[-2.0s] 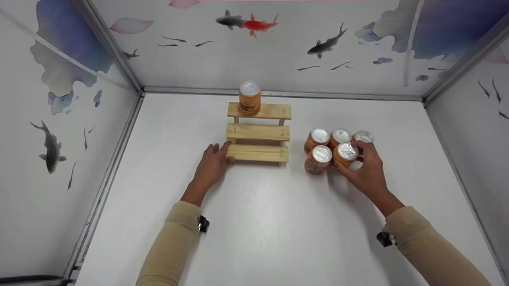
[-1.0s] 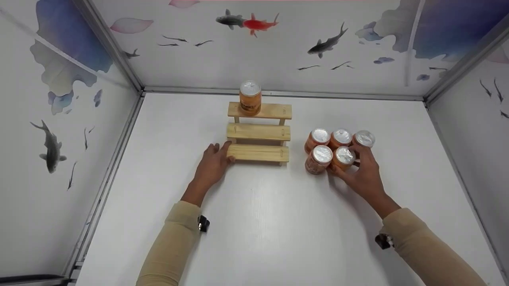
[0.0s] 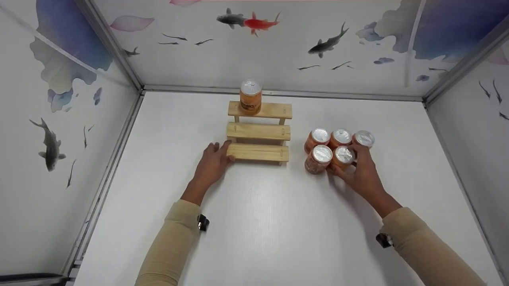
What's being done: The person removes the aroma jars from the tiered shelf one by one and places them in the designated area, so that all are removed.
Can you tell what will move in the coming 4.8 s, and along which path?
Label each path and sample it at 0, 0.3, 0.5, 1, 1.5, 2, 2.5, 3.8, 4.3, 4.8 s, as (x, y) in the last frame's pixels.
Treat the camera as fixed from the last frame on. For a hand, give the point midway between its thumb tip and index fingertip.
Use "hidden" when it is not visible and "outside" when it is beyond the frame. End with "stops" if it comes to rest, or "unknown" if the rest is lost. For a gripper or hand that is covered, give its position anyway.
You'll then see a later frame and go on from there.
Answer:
right hand: (343, 157) (343, 158) (342, 158) (343, 158) (343, 158) (343, 158) (343, 158) (346, 144) (336, 136) (324, 128)

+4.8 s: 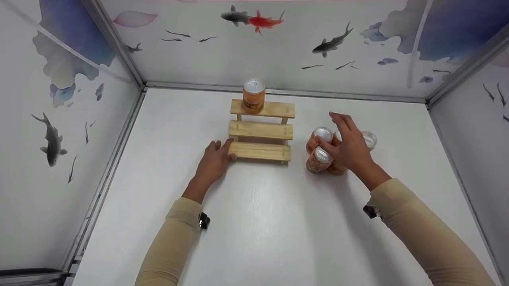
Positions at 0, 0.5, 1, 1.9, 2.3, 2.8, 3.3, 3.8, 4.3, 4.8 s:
right hand: (326, 128) (311, 120) (299, 113) (283, 107) (275, 105) (269, 100) (263, 96) stops

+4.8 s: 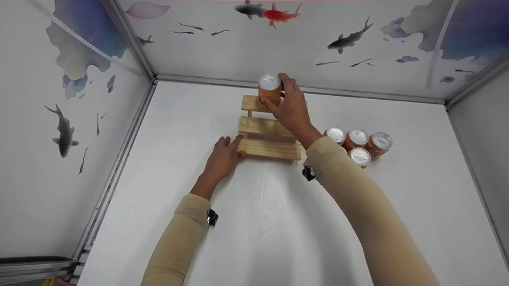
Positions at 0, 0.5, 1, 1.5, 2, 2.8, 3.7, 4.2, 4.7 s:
orange jar with silver lid: (270, 90) (278, 93) (289, 96) (301, 100) (312, 104) (320, 106) (337, 112) (344, 114) (352, 119)
right hand: (273, 90) (282, 92) (292, 96) (305, 99) (315, 103) (322, 106) (340, 110) (349, 113) (356, 116)

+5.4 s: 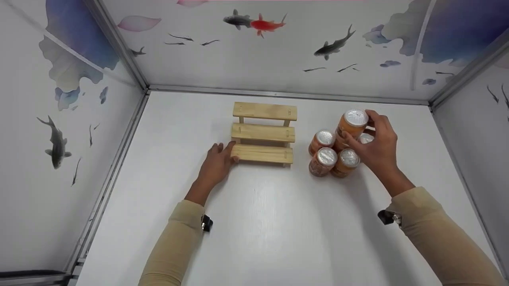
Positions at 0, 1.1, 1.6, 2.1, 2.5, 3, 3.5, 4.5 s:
orange jar with silver lid: (352, 126) (370, 135) (375, 140) (378, 147) (379, 149) (377, 153) (373, 161) (368, 165)
right hand: (356, 124) (373, 132) (379, 137) (381, 145) (383, 148) (381, 152) (376, 161) (370, 165)

